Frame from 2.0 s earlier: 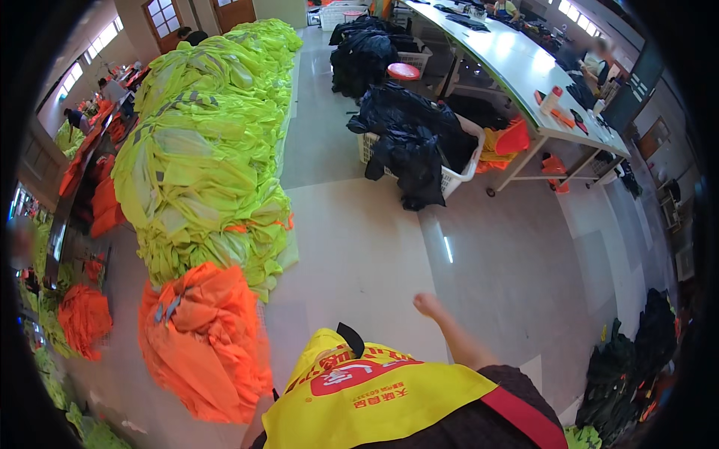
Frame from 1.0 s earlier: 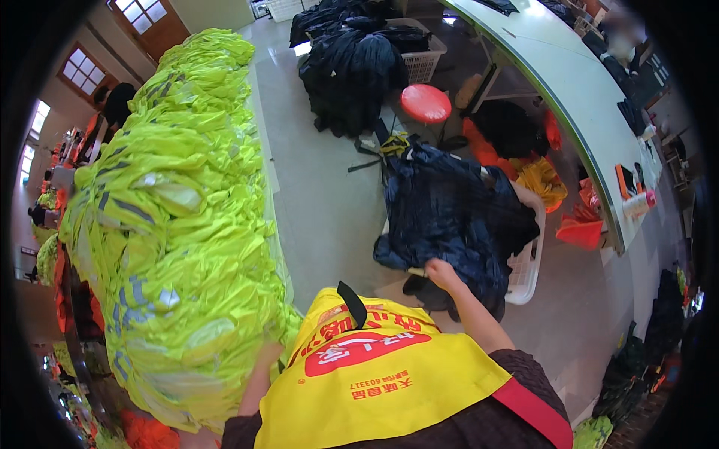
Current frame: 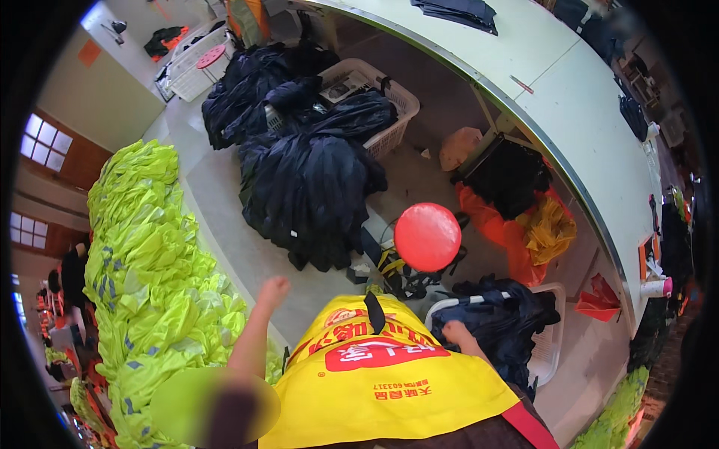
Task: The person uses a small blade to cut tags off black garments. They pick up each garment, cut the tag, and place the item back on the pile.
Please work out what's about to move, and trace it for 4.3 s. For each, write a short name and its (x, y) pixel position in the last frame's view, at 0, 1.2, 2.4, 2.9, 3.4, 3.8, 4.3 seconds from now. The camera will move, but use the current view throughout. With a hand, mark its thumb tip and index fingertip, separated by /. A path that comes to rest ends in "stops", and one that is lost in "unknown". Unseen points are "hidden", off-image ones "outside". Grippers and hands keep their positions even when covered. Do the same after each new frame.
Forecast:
left hand: (287, 285)/(285, 282) (361, 173)/(353, 171) (347, 183)/(340, 189) (398, 174)/(381, 166) (393, 162)/(377, 155) (385, 146)/(378, 136) (379, 113)/(373, 112)
right hand: (443, 331)/(444, 333) (461, 212)/(464, 217) (446, 180)/(446, 183) (426, 148)/(426, 150) (418, 141)/(418, 144) (432, 151)/(430, 154) (440, 146)/(435, 147)

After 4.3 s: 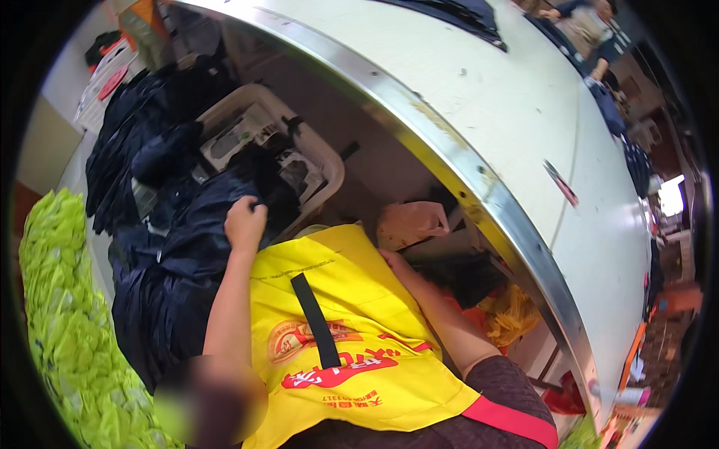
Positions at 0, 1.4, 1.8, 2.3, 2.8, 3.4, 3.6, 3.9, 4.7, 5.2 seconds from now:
small thread snips: (561, 183) (561, 183) (561, 183) (561, 183) (576, 174) (223, 224) (216, 228) (212, 225) (197, 206) (201, 221)
dark navy pants with white tag: (219, 219) (198, 242) (208, 258) (201, 252) (201, 270) (203, 295) (200, 299) (201, 291) (196, 283) (194, 275)
left hand: (261, 206)/(252, 201) (215, 271)/(188, 255) (211, 263)/(212, 249) (197, 265)/(201, 258) (206, 268)/(210, 263) (217, 310)/(220, 301) (217, 317)/(220, 310) (222, 289)/(220, 289) (204, 281)/(195, 288) (212, 284)/(207, 274)
right hand: (372, 261)/(365, 257) (583, 221)/(586, 197) (574, 213)/(573, 203) (593, 204)/(599, 185) (579, 182)/(575, 177) (217, 249)/(222, 244) (212, 252)/(224, 245) (206, 252)/(221, 242) (193, 239)/(208, 223) (193, 247)/(201, 244)

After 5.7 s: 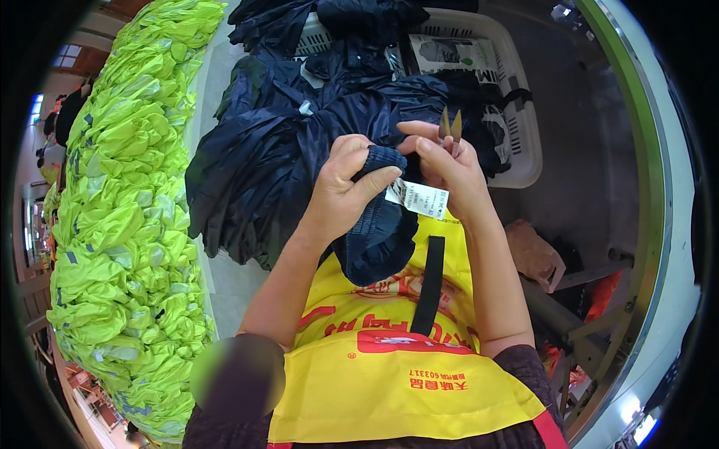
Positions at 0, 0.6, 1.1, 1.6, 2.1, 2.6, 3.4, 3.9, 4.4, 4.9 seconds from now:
small thread snips: (451, 130) (456, 136) (460, 140) (411, 181) (416, 178) (431, 162) (458, 135) (406, 214) (426, 178) (521, 139)
dark navy pants with white tag: (365, 180) (372, 192) (368, 194) (370, 192) (370, 195) (369, 195) (359, 200) (364, 204) stops
left hand: (393, 181)/(387, 167) (402, 185)/(399, 168) (404, 191)/(396, 184) (398, 197)/(398, 187) (399, 200)/(400, 188) (400, 204)/(396, 191) (381, 210)/(382, 198) (383, 223)/(386, 212) (384, 227)/(381, 216) (380, 231)/(380, 218)
right hand: (417, 147)/(406, 131) (392, 156)/(393, 150) (461, 139)/(435, 144) (415, 191)/(420, 191) (420, 189)/(426, 195) (427, 174)/(425, 171) (434, 145)/(425, 154) (407, 223)/(415, 217) (412, 196)/(414, 196) (498, 137)/(495, 151)

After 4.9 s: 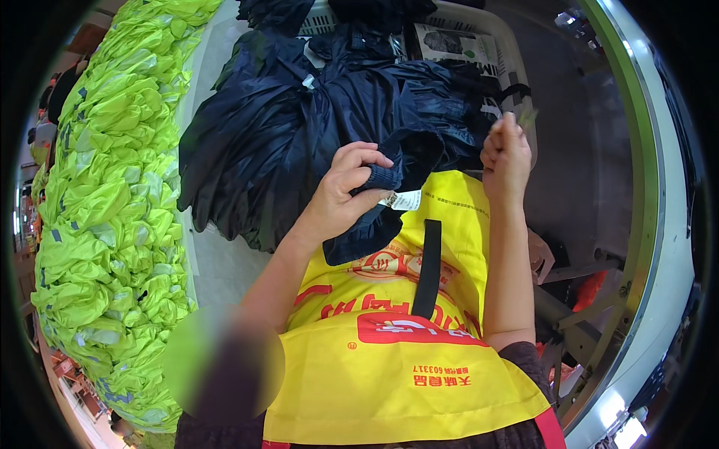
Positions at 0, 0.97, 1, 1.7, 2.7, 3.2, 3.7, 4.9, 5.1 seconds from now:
small thread snips: (524, 121) (480, 140) (495, 140) (414, 142) (419, 251) (367, 258) (469, 220) (457, 213) (458, 213)
dark navy pants with white tag: (368, 174) (369, 174) (368, 175) (366, 166) (348, 198) (346, 174) (360, 184) (355, 172) (352, 160)
left hand: (382, 201)/(383, 187) (375, 208)/(379, 191) (375, 208)/(379, 192) (355, 196)/(356, 182) (323, 218)/(300, 214) (343, 217)/(328, 203) (344, 196)/(323, 177) (400, 260)/(409, 259) (388, 202)/(391, 201)
right hand: (502, 118)/(498, 131) (448, 155)/(447, 166) (468, 150)/(466, 166) (425, 150)/(429, 140) (403, 253)/(416, 243) (354, 241)/(346, 223) (425, 229)/(448, 218) (440, 216)/(450, 209) (435, 221)/(445, 212)

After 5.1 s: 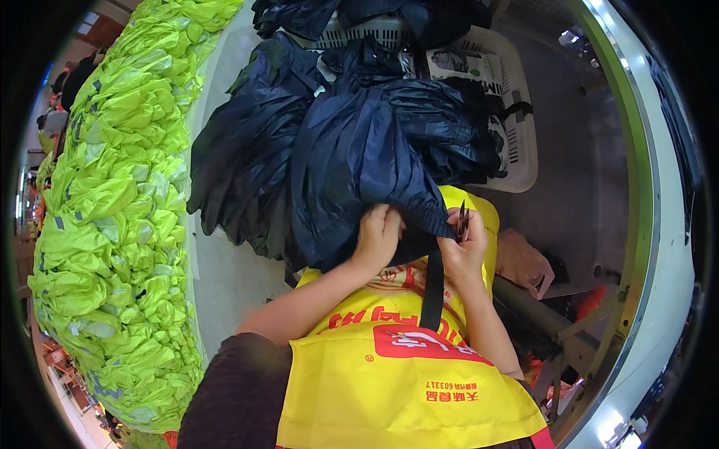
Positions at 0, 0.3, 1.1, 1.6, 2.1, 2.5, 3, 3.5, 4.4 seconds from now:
small thread snips: (462, 222) (392, 266) (401, 136) (373, 96) (442, 192) (429, 218) (468, 220) (495, 221) (489, 232)
dark navy pants with white tag: (362, 168) (344, 171) (330, 155) (326, 165) (327, 176) (315, 176) (386, 170) (427, 172) (414, 155)
left hand: (395, 211)/(397, 211) (351, 153)/(344, 146) (337, 151)/(328, 138) (335, 160)/(325, 143) (323, 252)/(327, 232) (255, 234)/(260, 220) (488, 189)/(511, 186) (418, 119)/(416, 116) (382, 166)/(384, 150)
right hand: (440, 230)/(450, 222) (391, 270)/(395, 256) (384, 143)/(389, 150) (356, 99)/(357, 103) (420, 196)/(424, 203) (406, 220)/(393, 215) (468, 209)/(485, 180) (484, 202)/(474, 195) (473, 230)/(468, 233)

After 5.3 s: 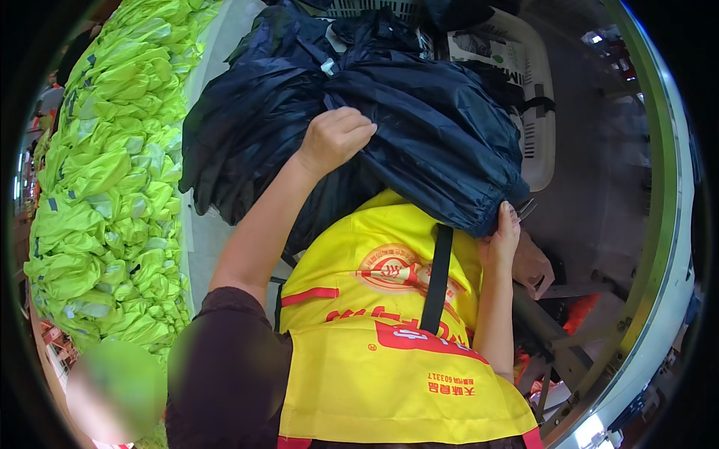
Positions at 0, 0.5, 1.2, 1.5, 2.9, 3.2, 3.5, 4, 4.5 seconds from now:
small thread snips: (522, 211) (501, 234) (346, 211) (499, 113) (574, 230) (569, 216) (545, 228) (517, 231) (528, 216)
dark navy pants with white tag: (433, 140) (423, 145) (254, 93) (255, 103) (272, 183) stops
dark navy pants with white tag: (449, 96) (449, 96) (449, 96) (430, 95) (464, 218) (462, 214) (453, 220) (409, 236) (418, 241)
left hand: (369, 130)/(370, 129) (373, 155)/(382, 145) (199, 145)/(212, 145) (218, 173)/(237, 182) (456, 313)/(437, 312) (387, 210)/(381, 198) (380, 193)/(368, 175) (425, 249)/(434, 241) (419, 274)/(423, 263)
right hand: (505, 203)/(500, 193) (484, 227)/(481, 236) (367, 200)/(348, 178) (487, 108)/(492, 116) (560, 224)/(560, 215) (546, 220)/(540, 203) (526, 231)/(513, 226) (495, 238)/(503, 224) (500, 212)/(503, 213)

